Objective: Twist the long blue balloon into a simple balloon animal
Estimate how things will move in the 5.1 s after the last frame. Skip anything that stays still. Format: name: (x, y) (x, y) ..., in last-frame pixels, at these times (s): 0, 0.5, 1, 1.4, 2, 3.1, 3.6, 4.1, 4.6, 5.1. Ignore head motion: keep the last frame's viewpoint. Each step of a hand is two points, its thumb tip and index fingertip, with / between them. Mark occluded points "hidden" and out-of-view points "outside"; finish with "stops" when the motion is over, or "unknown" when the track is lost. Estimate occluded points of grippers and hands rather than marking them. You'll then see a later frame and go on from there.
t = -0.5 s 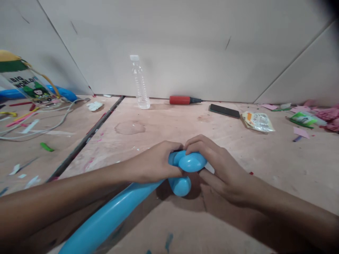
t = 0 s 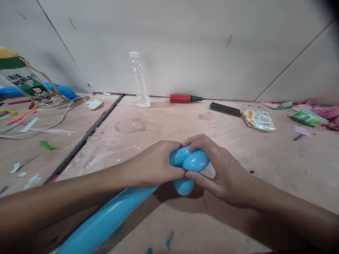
long light blue balloon: (179, 159) (180, 169) (176, 163) (176, 159) (175, 160) (162, 164) (161, 162) (166, 166) (172, 156) (180, 149)
right hand: (189, 173)/(186, 154) (195, 176)/(189, 172) (193, 154)/(185, 154) (191, 155)/(189, 150) (200, 152)/(188, 138) (191, 187)/(171, 178) (183, 196)/(161, 185) (169, 224)/(161, 201) (205, 192)/(174, 157) (208, 155)/(197, 145)

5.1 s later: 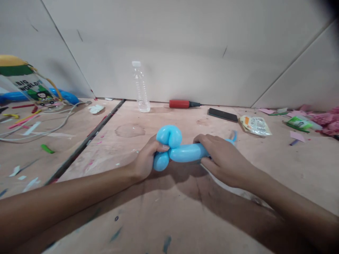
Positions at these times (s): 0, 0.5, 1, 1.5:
long light blue balloon: (179, 153) (191, 151) (191, 166) (188, 158)
left hand: (169, 146)/(167, 143) (185, 151)/(183, 146) (191, 157)/(184, 151) (180, 150)/(177, 144)
right hand: (206, 159)/(195, 149) (185, 156)/(187, 155) (183, 169)/(184, 168) (185, 166)/(182, 153)

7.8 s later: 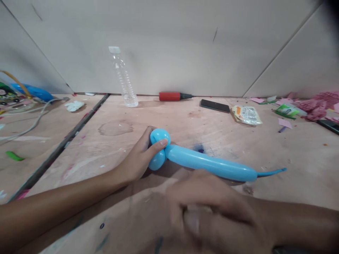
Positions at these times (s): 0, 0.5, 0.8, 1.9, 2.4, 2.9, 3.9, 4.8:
long light blue balloon: (183, 156) (181, 159) (183, 153) (177, 142) (176, 141) (172, 146) (177, 164) (179, 163)
left hand: (168, 137)/(161, 142) (177, 148)/(169, 149) (174, 149)/(170, 144) (169, 142)/(164, 130) (168, 139)/(164, 130) (164, 143)/(163, 128) (166, 159)/(167, 161) (166, 162)/(168, 163)

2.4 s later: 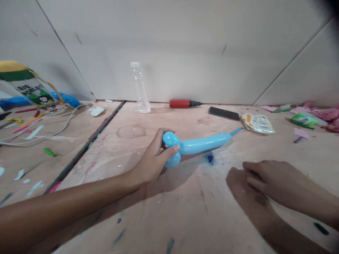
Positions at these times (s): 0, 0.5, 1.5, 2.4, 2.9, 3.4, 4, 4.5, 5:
long light blue balloon: (188, 147) (184, 151) (187, 169) (189, 168) (191, 166) (241, 127) (195, 160) (188, 172) (185, 167)
left hand: (180, 144)/(176, 136) (178, 148)/(176, 134) (177, 164)/(178, 166) (176, 167)/(178, 168) (180, 171)/(182, 164) (180, 149)/(183, 118) (181, 177)/(181, 167) (194, 195)/(203, 150) (190, 171)/(193, 150)
right hand: (251, 171)/(263, 179) (211, 160)/(208, 137) (185, 174)/(190, 170) (187, 173)/(193, 173) (192, 171)/(191, 165) (230, 132)/(229, 120) (202, 156)/(205, 160) (196, 181)/(200, 179) (203, 180)/(194, 157)

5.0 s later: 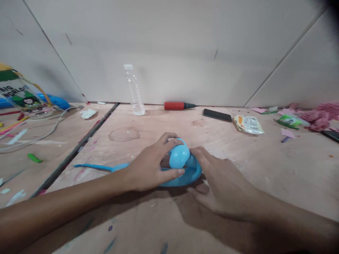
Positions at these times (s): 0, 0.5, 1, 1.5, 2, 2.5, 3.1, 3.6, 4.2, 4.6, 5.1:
long light blue balloon: (179, 169) (175, 163) (174, 158) (175, 165) (185, 186) (179, 185) (173, 164) (175, 182) (170, 160) (173, 164) (175, 177)
left hand: (183, 173)/(186, 152) (178, 165)/(177, 142) (182, 162)/(177, 145) (178, 174)/(181, 152) (188, 201)/(201, 190) (181, 182)/(188, 191) (172, 167)/(181, 171) (174, 177)/(182, 190) (170, 162)/(177, 164) (172, 165)/(181, 174) (177, 177)/(183, 189)
right hand: (197, 181)/(188, 159) (191, 173)/(182, 151) (196, 169)/(182, 139) (195, 173)/(190, 171) (201, 201)/(197, 199) unknown

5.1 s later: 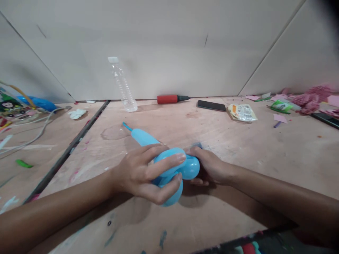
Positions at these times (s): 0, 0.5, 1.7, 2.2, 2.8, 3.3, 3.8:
long light blue balloon: (169, 169) (170, 144) (170, 147) (173, 118) (175, 149) (176, 156) (174, 161)
left hand: (171, 168)/(178, 180) (168, 172)/(180, 147) (178, 161)/(173, 139) (177, 128)/(158, 107) (168, 155)/(162, 129) (169, 156)/(161, 143) (172, 156)/(165, 148)
right hand: (182, 149)/(190, 172) (184, 158)/(180, 140) (180, 171)/(177, 136) (219, 137)/(193, 106) (182, 162)/(186, 152) (184, 165)/(180, 155) (181, 165)/(179, 166)

